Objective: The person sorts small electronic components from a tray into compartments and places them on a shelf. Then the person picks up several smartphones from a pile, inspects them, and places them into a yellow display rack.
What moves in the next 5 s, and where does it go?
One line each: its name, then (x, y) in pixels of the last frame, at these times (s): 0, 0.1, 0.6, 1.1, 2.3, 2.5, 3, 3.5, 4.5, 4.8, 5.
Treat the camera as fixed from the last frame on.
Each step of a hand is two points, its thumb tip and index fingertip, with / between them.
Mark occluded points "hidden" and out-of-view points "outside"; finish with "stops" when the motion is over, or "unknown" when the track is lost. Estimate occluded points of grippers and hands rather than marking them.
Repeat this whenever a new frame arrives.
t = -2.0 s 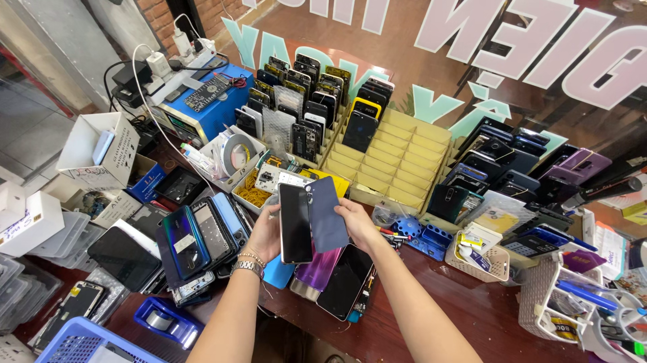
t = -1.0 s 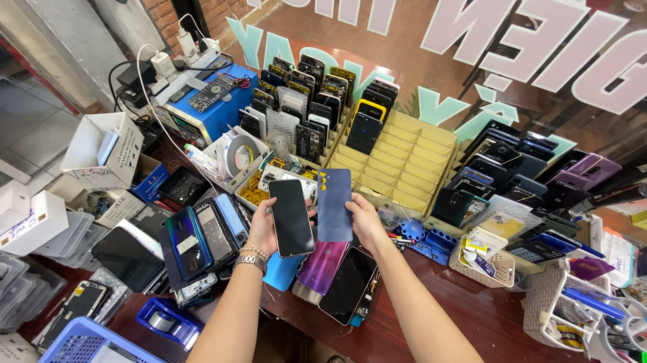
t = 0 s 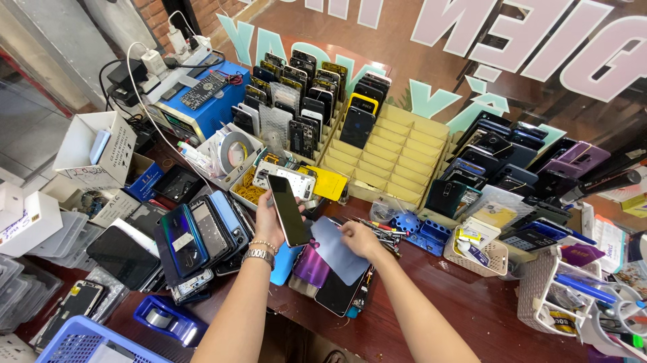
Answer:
smartphone with exposed internals: (288, 211) (291, 212) (322, 215) (314, 205) (340, 90) (343, 94) (342, 104) (352, 109) stops
navy phone back cover: (339, 250) (336, 250) (337, 260) (337, 260) (337, 260) (337, 260) (337, 260) (337, 260) (326, 209) (331, 194) (333, 186)
left hand: (268, 191)/(294, 195) (273, 191)/(296, 195) (301, 195)/(306, 196) (300, 195)/(305, 192) (334, 136)/(342, 120) (335, 143)/(341, 129) (329, 152)/(331, 141) (324, 185)/(327, 183) (318, 204)/(323, 200) (323, 191)/(328, 191) (323, 180)/(330, 183)
right hand: (342, 240)/(341, 232) (337, 231)/(341, 221) (333, 218)/(327, 209) (330, 208)/(322, 203) (366, 135)/(366, 133) (364, 142)/(365, 139) (365, 151)/(371, 147) (339, 197)/(340, 196) (341, 189)/(342, 190) (350, 174)/(349, 178) (350, 171)/(351, 170)

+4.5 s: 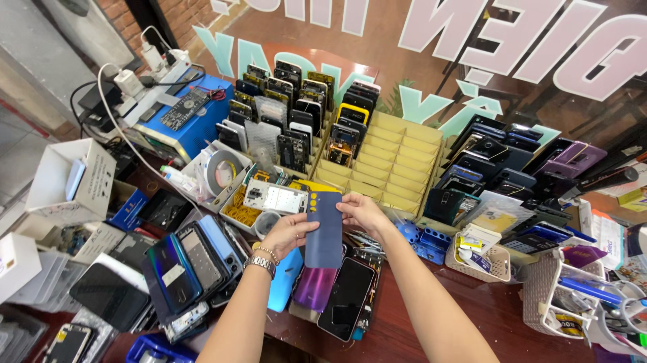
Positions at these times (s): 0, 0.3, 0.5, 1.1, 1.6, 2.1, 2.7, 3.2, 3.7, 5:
navy phone back cover: (323, 230) (328, 213) (330, 204) (343, 136) (345, 146) (345, 136) stops
bright blue phone back: (285, 280) (285, 280) (285, 280) (285, 280) (285, 280) (285, 280) (285, 280) (292, 272) (286, 272) (322, 200)
left hand: (315, 224)/(319, 218) (319, 209)/(324, 209) (318, 197)/(325, 199) (316, 176)/(320, 174) (333, 173)/(334, 169) (316, 187)/(318, 183) (291, 230)/(289, 230) (292, 272)/(275, 257) (290, 269)/(280, 261) (299, 232)/(301, 234)
right hand: (337, 205)/(339, 206) (346, 189)/(345, 193) (346, 185)/(346, 184) (360, 137)/(366, 135) (357, 155)/(366, 151) (343, 178)/(345, 183) (314, 230)/(311, 229) (314, 244)/(312, 241) (316, 244)/(313, 241) (337, 197)/(336, 196)

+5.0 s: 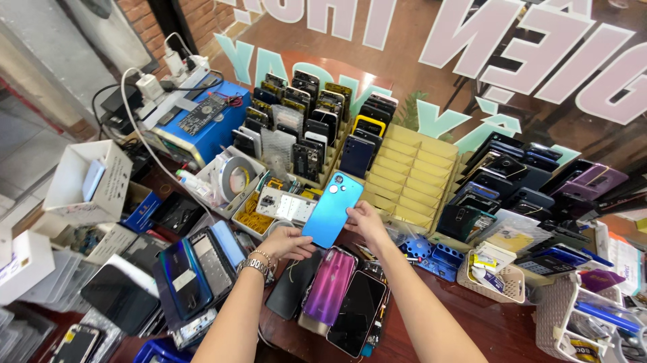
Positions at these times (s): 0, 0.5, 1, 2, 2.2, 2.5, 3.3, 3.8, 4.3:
bright blue phone back: (333, 210) (356, 162) (352, 168) (357, 167) (358, 160) stops
black phone back: (292, 285) (292, 285) (292, 285) (292, 285) (292, 285) (292, 285) (299, 270) (297, 275) (304, 242)
left hand: (308, 240)/(310, 243) (337, 168)/(340, 157) (336, 180)/(338, 168) (343, 172)/(340, 154) (334, 179)/(332, 163) (321, 190)/(323, 184) (301, 279)/(285, 264) (299, 268)/(291, 258) (294, 231)/(293, 229)
right hand: (348, 208)/(347, 207) (368, 166)/(372, 163) (363, 174)/(368, 171) (376, 157)/(379, 157) (378, 162)/(383, 161) (366, 180)/(370, 178) (320, 244)/(318, 240) (327, 243)/(326, 240) (317, 228)/(315, 226)

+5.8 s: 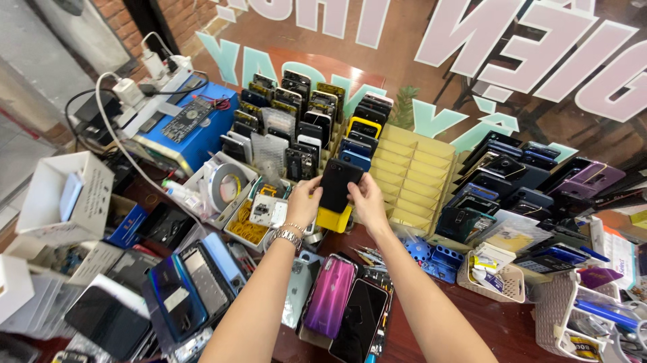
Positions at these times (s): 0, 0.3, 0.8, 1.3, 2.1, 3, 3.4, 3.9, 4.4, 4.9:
black phone back: (339, 187) (349, 175) (343, 185) (351, 185) (347, 179) stops
left hand: (321, 189)/(321, 177) (328, 183)/(333, 166) (327, 193)/(327, 180) (346, 210)/(340, 208) (342, 212)/(338, 210) (344, 207)/(340, 205) (345, 208)/(343, 203) (344, 209)/(345, 202) (343, 208)/(345, 201) (350, 213)/(347, 205)
right hand: (349, 183)/(349, 180) (360, 176)/(361, 171) (356, 187)/(361, 184) (363, 198)/(367, 192) (361, 218)/(362, 214) (363, 213)/(363, 209) (364, 213)/(364, 209) (364, 214)/(369, 187) (365, 220)/(370, 187) (372, 222)/(370, 210)

